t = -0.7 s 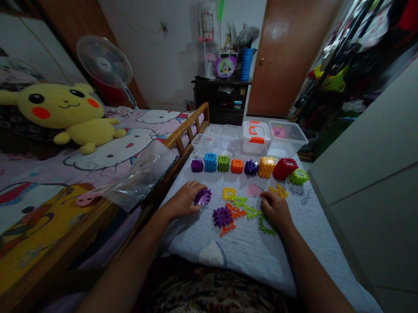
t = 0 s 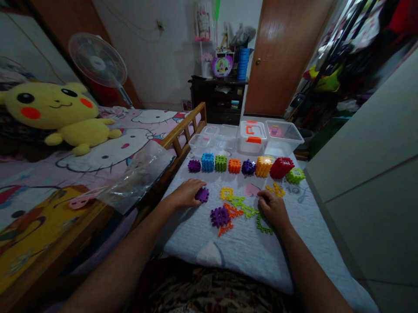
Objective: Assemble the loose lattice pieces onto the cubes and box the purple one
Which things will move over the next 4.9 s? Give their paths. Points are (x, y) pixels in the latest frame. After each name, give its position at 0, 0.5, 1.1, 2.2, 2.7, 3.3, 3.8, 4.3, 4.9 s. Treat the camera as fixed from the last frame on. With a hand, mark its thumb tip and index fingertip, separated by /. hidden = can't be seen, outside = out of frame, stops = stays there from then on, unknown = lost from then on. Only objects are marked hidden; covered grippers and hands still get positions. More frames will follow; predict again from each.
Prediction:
purple square lattice piece: (202, 195) (203, 195) (200, 191) (195, 162) stops
purple square lattice piece: (219, 216) (219, 216) (219, 216) (219, 216) (219, 216) (222, 215) (208, 200) (195, 194) (204, 200)
purple square lattice piece: (219, 218) (219, 218) (219, 218) (219, 218) (219, 218) (222, 217) (209, 203) stops
left hand: (198, 202)/(207, 188) (197, 202)/(203, 192) (195, 197)/(199, 188) (191, 169)/(196, 162) (190, 169)/(196, 154) (223, 228)/(223, 210) (208, 210)/(211, 194) (197, 203)/(197, 189) (203, 209)/(205, 194)

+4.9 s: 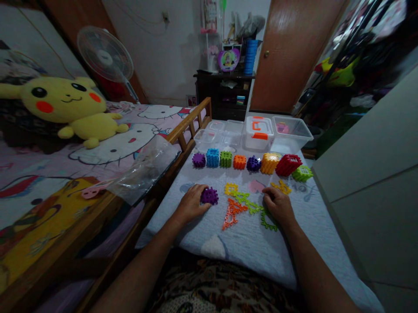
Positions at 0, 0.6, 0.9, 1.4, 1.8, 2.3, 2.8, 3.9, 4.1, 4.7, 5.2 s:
purple square lattice piece: (208, 195) (197, 202) (197, 203) (196, 205) (196, 205) (196, 203) (197, 203) (193, 158) (199, 157) stops
purple square lattice piece: (211, 198) (211, 198) (214, 195) (211, 185) (211, 186) (196, 200) (197, 201) (193, 155) (198, 155) stops
left hand: (207, 203)/(209, 189) (202, 212)/(204, 191) (212, 202)/(214, 196) (206, 182)/(211, 180) (211, 193)/(212, 183) (193, 208)/(199, 196) (195, 211)/(200, 200) (192, 164)/(195, 155) (195, 162)/(199, 154) stops

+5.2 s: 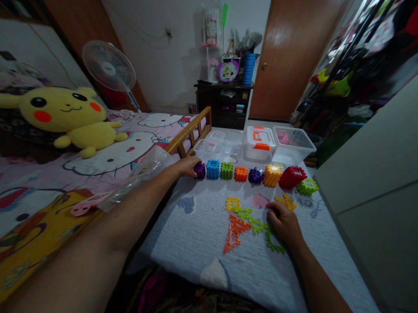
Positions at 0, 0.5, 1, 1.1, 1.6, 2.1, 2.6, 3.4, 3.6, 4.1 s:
yellow square lattice piece: (232, 204) (232, 204) (232, 204) (234, 205) (234, 198) (243, 200) (241, 201) (276, 167) stops
left hand: (196, 175)/(201, 167) (198, 175)/(202, 159) (225, 214)/(234, 202) (229, 213)/(234, 206) (230, 200)/(230, 203) (238, 193)/(235, 200) (221, 193)/(221, 192) stops
right hand: (270, 211)/(266, 208) (270, 211)/(266, 208) (271, 211)/(265, 208) (271, 211)/(265, 208) (270, 212)/(265, 209) (265, 212)/(259, 208) (244, 207)/(242, 197) (278, 174)/(275, 164) (276, 174)/(273, 167) (285, 183)/(280, 173)

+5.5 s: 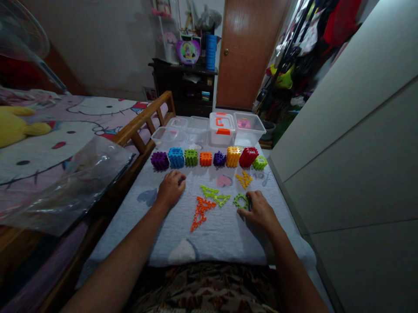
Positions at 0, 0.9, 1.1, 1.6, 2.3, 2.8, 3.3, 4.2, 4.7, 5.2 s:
green square lattice piece: (242, 202) (206, 169) (197, 155) (192, 152) stops
orange triangular lattice piece: (204, 205) (204, 205) (204, 205) (204, 205) (204, 204) (208, 192) (222, 183) stops
orange triangular lattice piece: (198, 219) (198, 219) (198, 219) (198, 219) (198, 219) (198, 219) (198, 219) (196, 215) (202, 205) (208, 206)
right hand: (241, 206)/(245, 196) (209, 177)/(206, 166) (198, 162)/(196, 151) (193, 158)/(191, 148) (215, 206)/(209, 197) (215, 196)/(212, 197) (228, 185)/(227, 182) (203, 218)/(191, 214) (204, 205)/(199, 202) (224, 186)/(223, 178)

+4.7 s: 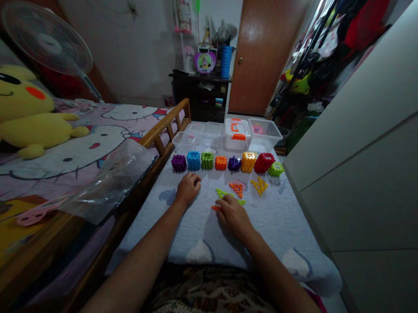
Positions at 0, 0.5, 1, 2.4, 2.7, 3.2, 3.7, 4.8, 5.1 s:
orange triangular lattice piece: (237, 188) (237, 187) (240, 186) (245, 190) stops
orange triangular lattice piece: (217, 208) (222, 209) (222, 209) (218, 211) (223, 209) (234, 185) stops
right hand: (220, 208)/(215, 205) (240, 191)/(238, 183) (242, 192)/(240, 182) (220, 213)/(218, 214) (227, 209)/(220, 209) (237, 187)/(232, 187) (243, 191)/(242, 185) (243, 191)/(244, 188) (238, 192)/(239, 189)

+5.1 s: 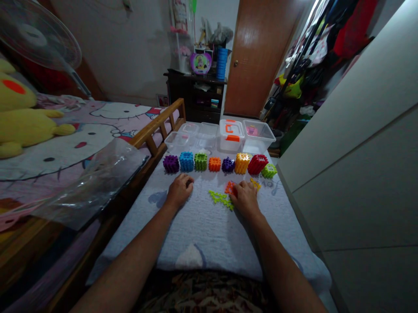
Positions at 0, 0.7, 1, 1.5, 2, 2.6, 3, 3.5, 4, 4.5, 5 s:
orange triangular lattice piece: (238, 191) (238, 191) (238, 191) (238, 191) (239, 192) (239, 191) (238, 191) (239, 191) (239, 191) (235, 186) (213, 160)
orange triangular lattice piece: (230, 189) (238, 188) (234, 188) (242, 182) (238, 189) (238, 188) (237, 189) (238, 189) (239, 188) (235, 183) (214, 158)
right hand: (231, 193)/(233, 190) (243, 190)/(238, 186) (235, 193)/(234, 190) (246, 190)/(238, 190) (245, 195)/(240, 192) (241, 196)/(243, 199) (241, 196)/(243, 197) (242, 197)/(243, 199) (242, 197)/(243, 200) (238, 191)/(240, 195) (217, 164)/(219, 165)

